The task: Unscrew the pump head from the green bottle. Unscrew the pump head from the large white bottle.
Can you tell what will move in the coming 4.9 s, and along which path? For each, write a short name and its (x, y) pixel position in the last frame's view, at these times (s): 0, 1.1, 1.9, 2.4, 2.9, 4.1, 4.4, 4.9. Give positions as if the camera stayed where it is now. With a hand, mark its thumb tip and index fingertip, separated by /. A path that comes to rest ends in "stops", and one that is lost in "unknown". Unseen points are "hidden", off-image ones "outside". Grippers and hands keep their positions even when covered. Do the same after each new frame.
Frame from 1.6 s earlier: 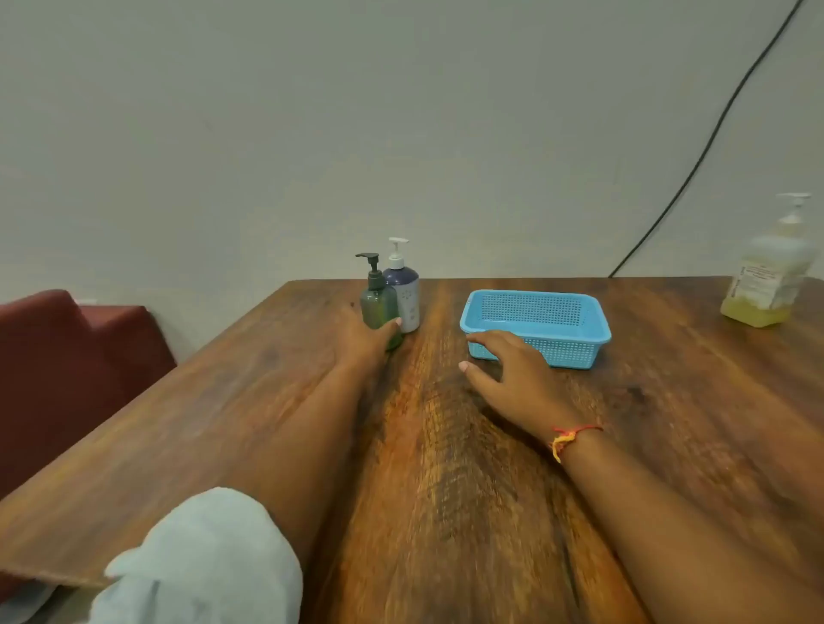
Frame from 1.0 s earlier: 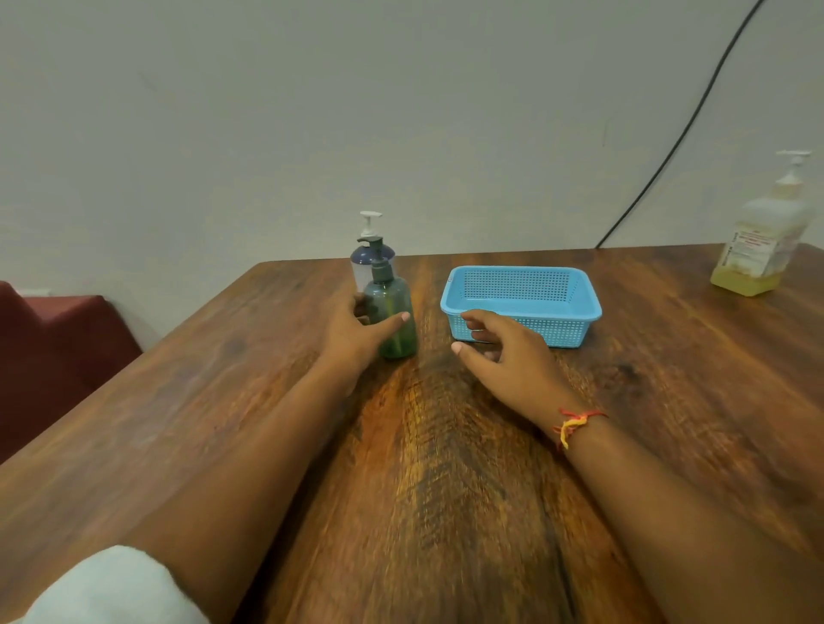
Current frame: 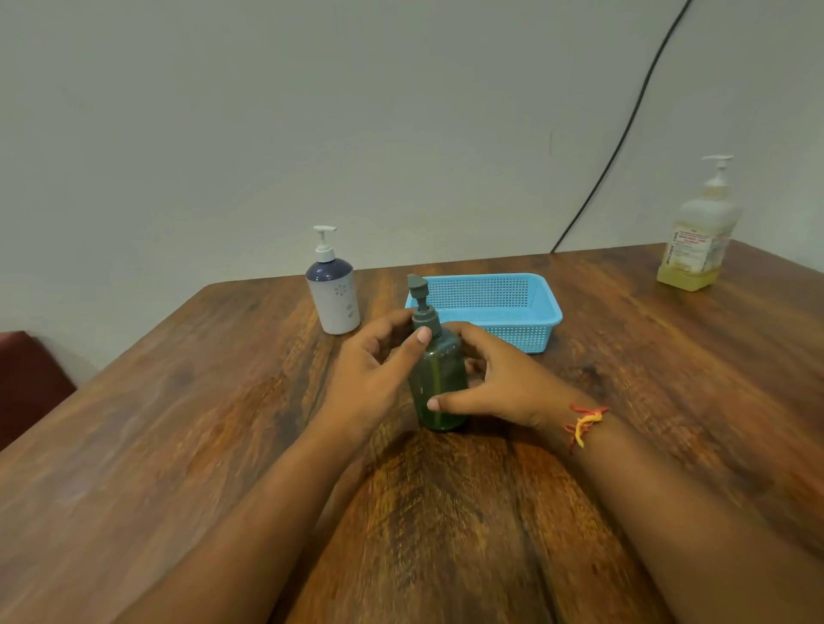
dark green pump head with yellow tube: (424, 310) (414, 322) (424, 316) (424, 317) (384, 277) (335, 382) stops
left hand: (422, 333)/(428, 309) (443, 334)/(422, 317) (439, 337)/(431, 316) (436, 335)/(435, 311) (381, 288)/(385, 281) (346, 363)/(333, 381) (344, 353)/(335, 367) (379, 287)/(363, 264)
right hand: (429, 401)/(425, 333) (410, 399)/(428, 345) (410, 395)/(439, 352) (411, 394)/(438, 350) (402, 397)/(436, 353) (413, 386)/(425, 330) (414, 391)/(428, 330) (487, 288)/(505, 268)

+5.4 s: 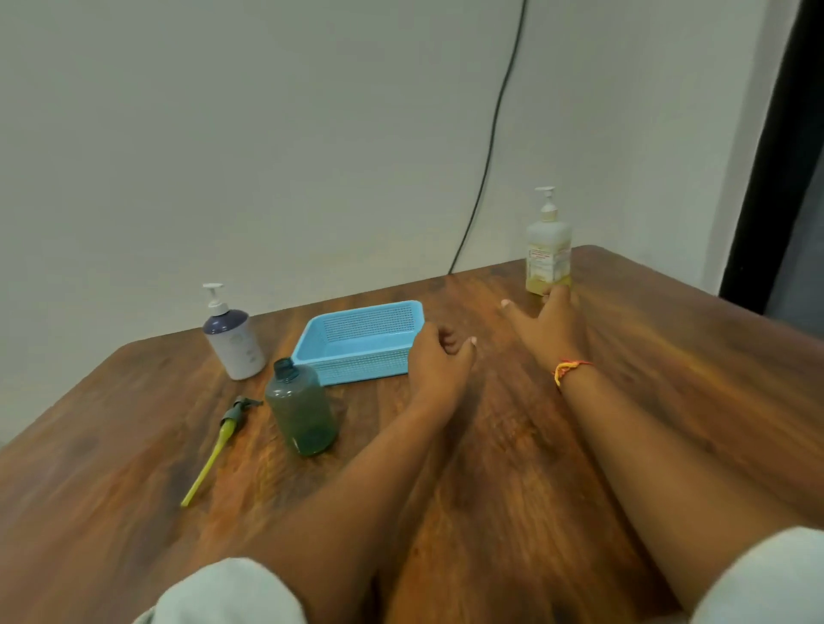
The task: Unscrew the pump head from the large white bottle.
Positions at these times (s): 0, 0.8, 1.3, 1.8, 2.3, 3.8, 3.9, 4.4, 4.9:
large white bottle: (548, 255) (544, 255) (537, 259) (537, 262) (491, 321) (370, 417) stops
white pump head with tube: (548, 203) (545, 205) (539, 208) (538, 210) (490, 250) (342, 333) (344, 332) (345, 332) (333, 339)
left hand: (471, 339)/(455, 335) (500, 351)/(482, 347) (500, 350)/(483, 345) (498, 349)/(481, 344) (465, 344)/(442, 338) (353, 352)/(353, 333) (355, 351)/(350, 334) (357, 343)/(358, 329) (371, 340)/(348, 321)
right hand: (504, 302)/(543, 293) (529, 282)/(566, 264) (522, 283)/(558, 269) (512, 282)/(549, 263) (460, 348)/(488, 304) (332, 451)/(360, 363) (331, 452)/(361, 365) (326, 453)/(358, 363) (322, 457)/(353, 366)

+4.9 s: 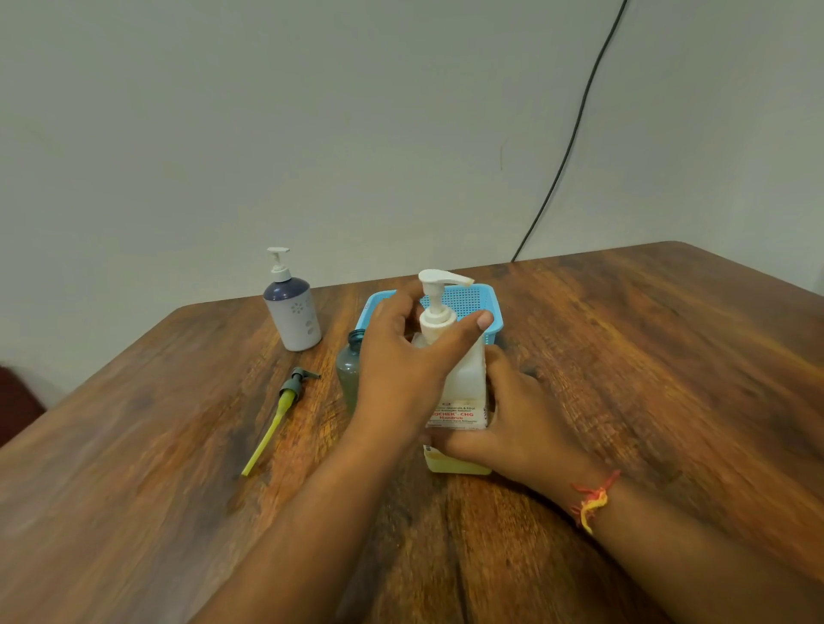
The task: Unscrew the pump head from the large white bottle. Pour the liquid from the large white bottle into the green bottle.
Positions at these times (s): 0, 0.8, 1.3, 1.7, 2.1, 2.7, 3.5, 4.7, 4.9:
green bottle: (349, 368) (349, 368) (349, 368) (349, 368) (349, 368) (349, 368) (349, 368) (372, 385) (377, 383)
large white bottle: (460, 400) (465, 399) (465, 396) (464, 395) (465, 398) (463, 400) (460, 399) (446, 345) (439, 347)
white pump head with tube: (436, 306) (459, 300) (455, 295) (434, 258) (379, 214) (296, 294) (327, 386) (227, 473) (227, 473)
left hand: (484, 311)/(452, 289) (474, 323)/(450, 307) (466, 319)/(459, 296) (434, 264)/(440, 266) (364, 207)/(381, 212) (280, 253)/(302, 269) (340, 393)/(327, 383) (389, 387)/(355, 334) (395, 385)/(358, 331)
right hand: (415, 438)/(452, 341) (426, 435)/(457, 337) (427, 434)/(457, 337) (434, 431)/(465, 325) (443, 426)/(473, 322) (445, 430)/(470, 324) (441, 418)/(473, 322) (425, 361)/(450, 281) (417, 370)/(439, 286)

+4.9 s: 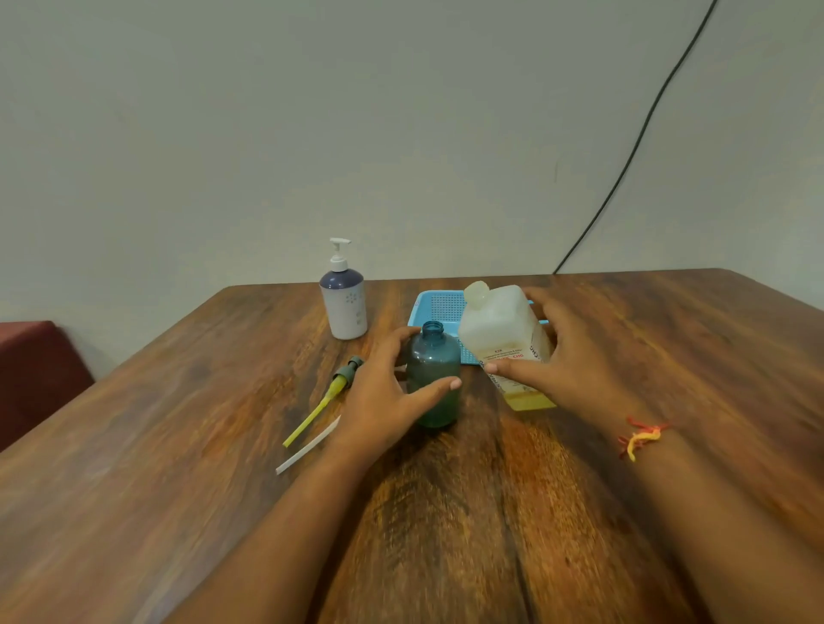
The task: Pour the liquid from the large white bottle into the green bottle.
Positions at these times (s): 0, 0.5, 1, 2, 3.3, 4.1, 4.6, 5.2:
large white bottle: (509, 346) (515, 330) (518, 328) (520, 325) (525, 323) stops
right hand: (486, 366)/(512, 288) (496, 367)/(516, 286) (507, 364)/(515, 285) (526, 353)/(517, 280) (536, 346)/(515, 278) stops

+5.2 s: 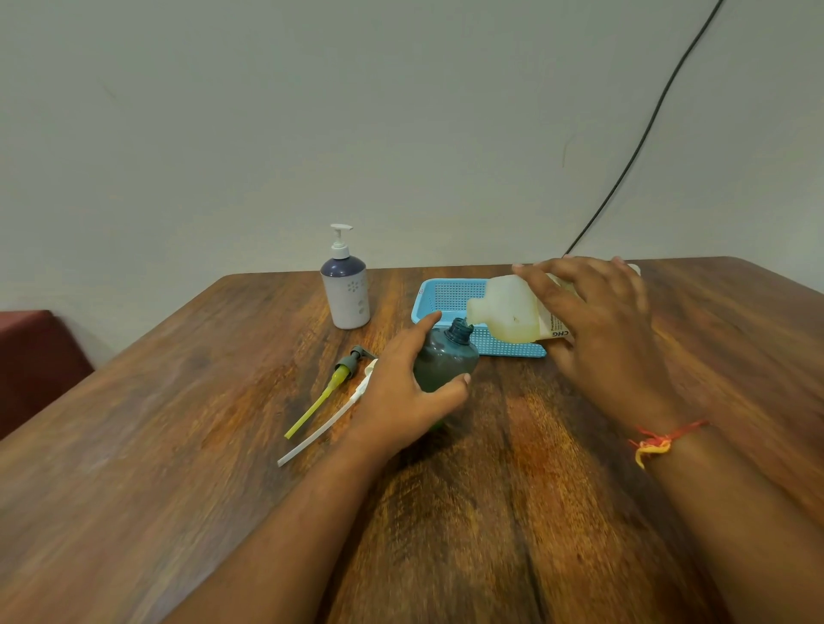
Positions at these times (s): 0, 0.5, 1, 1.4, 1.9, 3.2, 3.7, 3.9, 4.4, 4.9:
green bottle: (444, 365) (444, 366) (444, 367) (445, 367) (445, 367) (445, 367) (445, 367) (444, 367) (422, 361) (422, 363)
large white bottle: (536, 309) (535, 309) (534, 310) (534, 309) (534, 307) (533, 306) (530, 307) (527, 311) (522, 348) (520, 351)
left hand: (466, 380)/(439, 310) (467, 379)/(440, 309) (467, 380)/(440, 311) (467, 381)/(441, 311) (468, 381)/(442, 310) (466, 381)/(441, 310) (466, 379)/(441, 310) (466, 378)/(441, 310) (441, 353)/(414, 303) (446, 359)/(413, 313)
right hand: (547, 332)/(530, 262) (547, 331)/(528, 263) (548, 332)/(527, 262) (551, 333)/(525, 263) (550, 331)/(524, 261) (555, 328)/(523, 261) (544, 333)/(520, 263) (532, 343)/(519, 269) (493, 358)/(536, 294) (495, 361)/(538, 290)

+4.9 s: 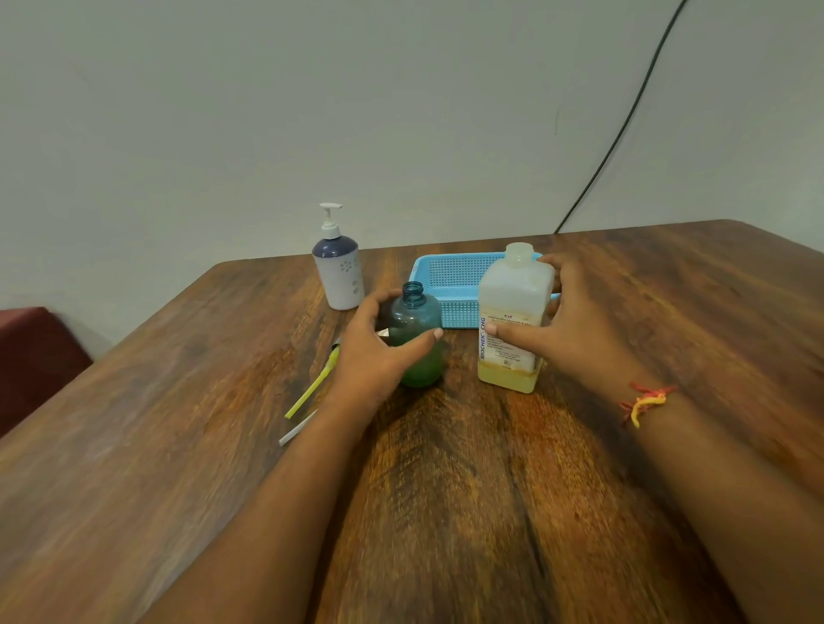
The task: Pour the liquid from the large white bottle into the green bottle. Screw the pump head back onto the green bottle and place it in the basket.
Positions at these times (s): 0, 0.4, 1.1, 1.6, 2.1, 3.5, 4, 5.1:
green bottle: (417, 337) (413, 339) (411, 338) (413, 340) (412, 341) (418, 345) (418, 351) (418, 354)
dark green pump head with yellow tube: (327, 368) (327, 368) (336, 351) (266, 246) (308, 238) (397, 242) (395, 269) (407, 289)
left hand: (440, 332)/(406, 289) (443, 329)/(402, 293) (338, 362)/(329, 364) (302, 253)/(309, 250) (344, 251)/(347, 240) (404, 287)/(420, 282) (416, 284)/(408, 272) (409, 302)/(410, 276)
right hand: (488, 331)/(530, 258) (504, 280)/(554, 249) (391, 371)/(433, 282) (393, 375)/(427, 286) (396, 377)/(423, 291) (402, 371)/(425, 293) (403, 370)/(429, 298) (407, 371)/(433, 298)

